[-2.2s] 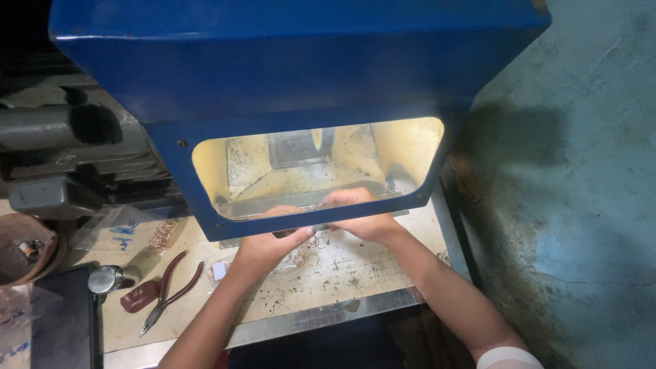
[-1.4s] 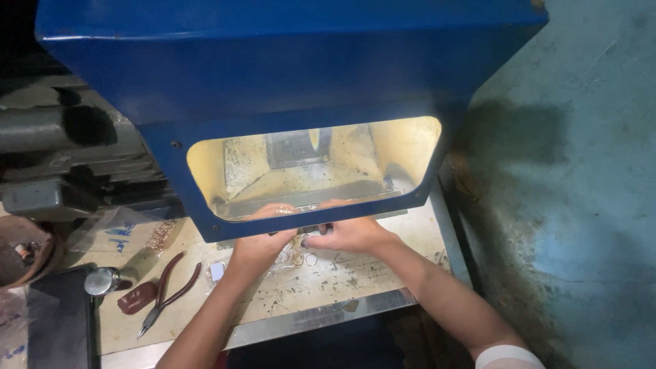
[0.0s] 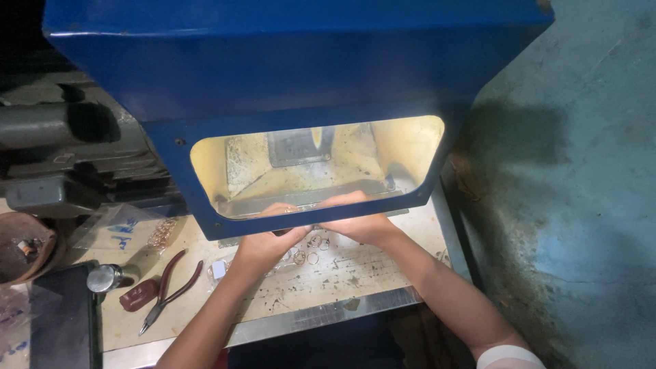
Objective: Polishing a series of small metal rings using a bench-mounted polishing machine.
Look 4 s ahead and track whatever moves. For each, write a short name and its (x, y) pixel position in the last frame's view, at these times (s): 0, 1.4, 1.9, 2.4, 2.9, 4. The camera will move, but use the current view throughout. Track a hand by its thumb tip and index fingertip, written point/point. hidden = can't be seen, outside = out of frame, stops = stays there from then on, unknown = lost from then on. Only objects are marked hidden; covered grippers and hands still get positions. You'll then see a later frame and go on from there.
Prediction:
left hand: (310, 230)/(305, 224) (307, 240)/(304, 246) (305, 218)/(303, 223) (305, 234)/(300, 224) (297, 220)/(295, 212) (314, 230)/(310, 217)
right hand: (314, 221)/(310, 211) (325, 226)/(323, 224) (313, 217)/(309, 207) (311, 225)/(310, 217) (317, 248)/(317, 236) (313, 217)/(316, 210)

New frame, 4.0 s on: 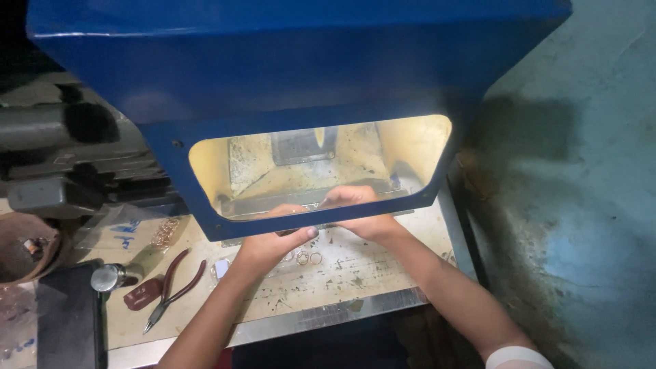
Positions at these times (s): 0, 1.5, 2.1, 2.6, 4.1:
stack of small rose-gold rings: (297, 211) (290, 213) (293, 212) (278, 205) (280, 204)
small metal ring: (302, 259) (311, 247) hidden hidden hidden
left hand: (315, 232)/(311, 218) (309, 226)/(307, 212) (312, 233)/(307, 218) (300, 211)/(297, 202) (296, 208)/(293, 204)
right hand: (315, 219)/(318, 211) (313, 250)/(316, 240) (310, 223)/(313, 206) (308, 237)/(305, 234) (321, 262)/(315, 253)

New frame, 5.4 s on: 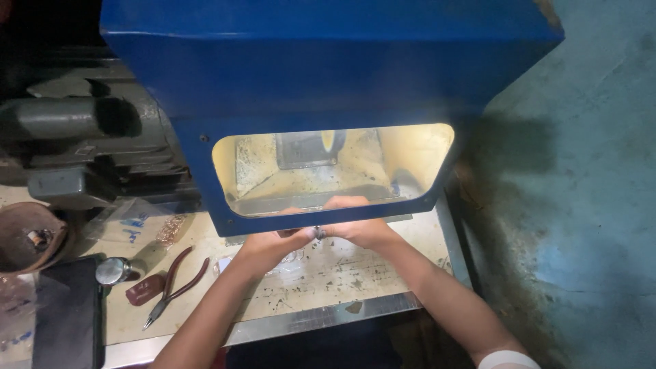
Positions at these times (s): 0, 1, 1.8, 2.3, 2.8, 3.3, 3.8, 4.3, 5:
stack of small rose-gold rings: hidden (288, 209) (286, 208) (291, 211) (300, 209) (302, 211) (297, 206) (299, 207) (317, 231)
left hand: (311, 243)/(310, 232) (308, 221)/(305, 213) (304, 222)/(306, 216) (312, 231)/(314, 220) (313, 224)/(313, 212) (314, 223)/(312, 210) (314, 222)/(312, 210) (316, 223)/(312, 215) (316, 242)/(314, 242)
right hand: (312, 232)/(318, 224) (326, 230)/(328, 227) (339, 240)/(342, 228) (319, 221)/(320, 211) (317, 215)/(324, 203) (313, 217)/(321, 205) (315, 216)/(313, 214) (317, 211)/(312, 208) (340, 236)/(340, 225)

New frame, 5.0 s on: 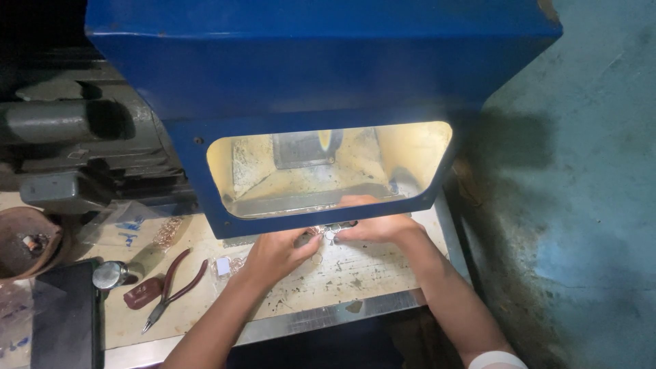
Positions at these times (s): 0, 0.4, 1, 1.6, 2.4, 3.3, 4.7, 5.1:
stack of small rose-gold rings: (317, 232) (319, 231) (318, 231) (312, 205) (322, 161) (336, 156) (324, 152) (326, 154)
left hand: (316, 243)/(314, 243) (314, 248)/(312, 239) (318, 235)/(315, 227) (314, 213)/(320, 206) (327, 167)/(331, 160) (337, 158)/(342, 162) (329, 151)/(332, 152) (330, 155)/(333, 153)
right hand: (340, 237)/(340, 226) (320, 228)/(331, 230) (324, 230)/(327, 232) (324, 208)/(321, 199) (327, 169)/(329, 163) (340, 157)/(343, 155) (329, 153)/(332, 158) (329, 158)/(333, 162)

